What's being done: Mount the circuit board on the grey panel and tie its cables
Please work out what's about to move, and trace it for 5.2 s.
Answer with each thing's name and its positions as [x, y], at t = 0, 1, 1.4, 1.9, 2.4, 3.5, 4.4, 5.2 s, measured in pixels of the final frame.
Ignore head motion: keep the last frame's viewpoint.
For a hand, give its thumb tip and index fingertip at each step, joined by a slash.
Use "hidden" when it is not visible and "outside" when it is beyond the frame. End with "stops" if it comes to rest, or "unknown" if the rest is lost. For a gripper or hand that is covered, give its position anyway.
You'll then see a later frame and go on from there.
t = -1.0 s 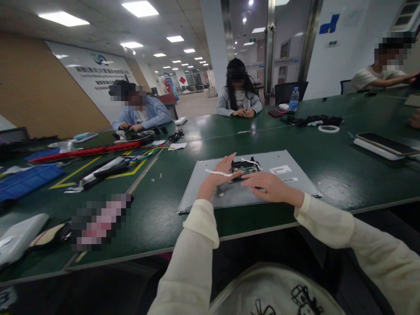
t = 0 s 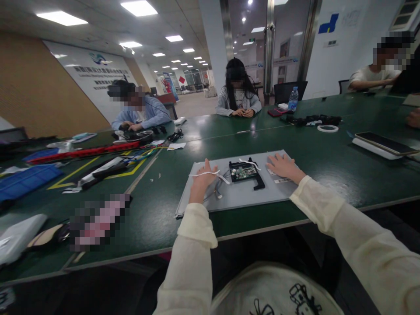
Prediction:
white tape strip: [204, 173] [208, 206] [209, 205] [211, 208] [209, 209] [238, 172] stops
left hand: [218, 165]/[209, 159] [217, 194]/[218, 184] [217, 193]/[219, 184] [218, 195]/[217, 186] [219, 195]/[215, 186] [245, 166]/[244, 161] [246, 167]/[241, 159] [246, 167]/[245, 166]
right hand: [267, 164]/[269, 158] [253, 178]/[248, 159] [252, 177]/[247, 160] [250, 179]/[248, 160] [249, 177]/[249, 159] [255, 164]/[255, 166] [251, 157]/[249, 157] [254, 162]/[252, 163]

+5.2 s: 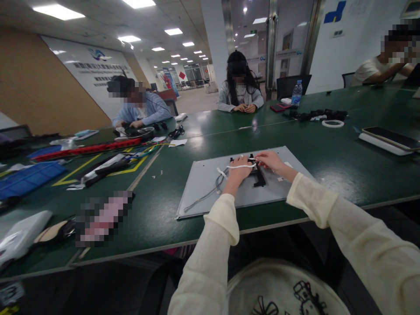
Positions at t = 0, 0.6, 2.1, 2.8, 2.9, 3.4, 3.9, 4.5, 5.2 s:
white tape strip: [240, 166] [240, 166] [205, 168] [203, 167] [203, 167] [201, 168] [195, 167] [194, 166] [197, 169]
left hand: [248, 163]/[247, 162] [248, 163]/[248, 162] [216, 167]/[215, 169] [218, 166]/[218, 166] [218, 166]/[217, 164] [219, 170]/[220, 168] [215, 162]/[215, 165] [214, 160]/[214, 162] [217, 167]/[216, 169]
right hand: [256, 158]/[255, 159] [260, 161]/[257, 159] [249, 171]/[241, 171] [249, 172]/[241, 171] [249, 172]/[241, 171] [240, 175]/[233, 175] [232, 176]/[222, 178] [228, 180]/[222, 177] [227, 180]/[221, 179]

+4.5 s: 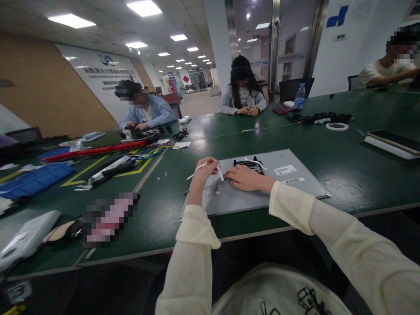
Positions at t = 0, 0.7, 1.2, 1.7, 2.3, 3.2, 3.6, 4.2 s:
left hand: [219, 162]/[218, 164] [222, 169]/[220, 171] [221, 168]/[220, 169] [220, 171]/[220, 171] [222, 173]/[220, 171] [222, 174]/[222, 171] [222, 172]/[221, 171] [223, 169]/[221, 168]

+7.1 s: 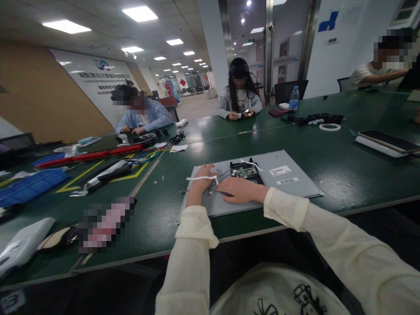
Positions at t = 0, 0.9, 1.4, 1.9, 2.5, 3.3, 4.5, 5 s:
white tape strip: [201, 178] [213, 177] [224, 165] [246, 168] [259, 178] [259, 180] hidden hidden
left hand: [215, 174]/[216, 167] [223, 165]/[222, 165] [210, 154]/[222, 165] [244, 171]/[243, 177] [254, 178]/[252, 183] [253, 181]/[251, 183] [243, 176]/[243, 172] [235, 171]/[234, 169]
right hand: [222, 199]/[217, 194] [224, 175]/[227, 181] [234, 162]/[237, 168] [252, 164]/[257, 171] [262, 173]/[264, 177] [263, 177]/[270, 179] [260, 178]/[257, 173] [256, 212]/[244, 194]

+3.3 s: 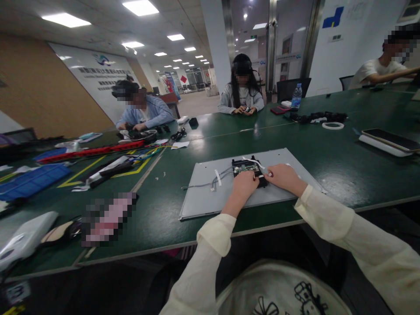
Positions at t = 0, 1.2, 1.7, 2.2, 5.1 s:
grey metal panel: [251, 181] [251, 181] [250, 181] [263, 165] [314, 155]
circuit board in black bracket with cables: [247, 168] [247, 168] [247, 168] [260, 156] [306, 145]
white tape strip: [255, 161] [255, 161] [254, 162] [269, 152] [316, 143]
white tape strip: [218, 178] [218, 178] [215, 175] [236, 155] [284, 137]
left hand: [255, 178]/[253, 180] [245, 173]/[245, 169] [237, 168]/[236, 166] [238, 168]/[237, 167] [243, 172]/[244, 172]
right hand: [265, 174]/[272, 176] [262, 175]/[259, 170] [257, 208]/[245, 190] [256, 182]/[255, 167] unknown

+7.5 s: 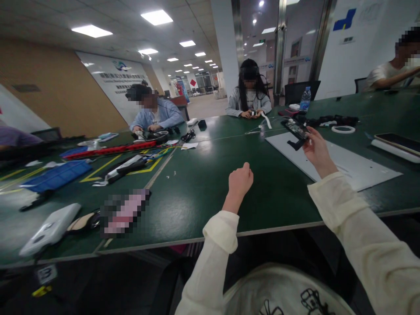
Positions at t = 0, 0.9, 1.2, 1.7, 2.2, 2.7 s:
circuit board in black bracket with cables: [296, 132] [254, 167] stops
white tape strip: hidden [317, 160] [317, 160] [313, 156] [306, 146] [243, 177]
white tape strip: [266, 120] [224, 176] stops
left hand: [250, 171]/[249, 173] [258, 176]/[258, 167] [255, 177]/[256, 169] [255, 176]/[257, 169] [255, 176]/[257, 169] [254, 178]/[254, 172]
right hand: [305, 135]/[309, 129] [261, 161]/[259, 155] [272, 156]/[271, 147] [316, 154]/[318, 159] [307, 147]/[308, 151] [246, 174]/[252, 180]

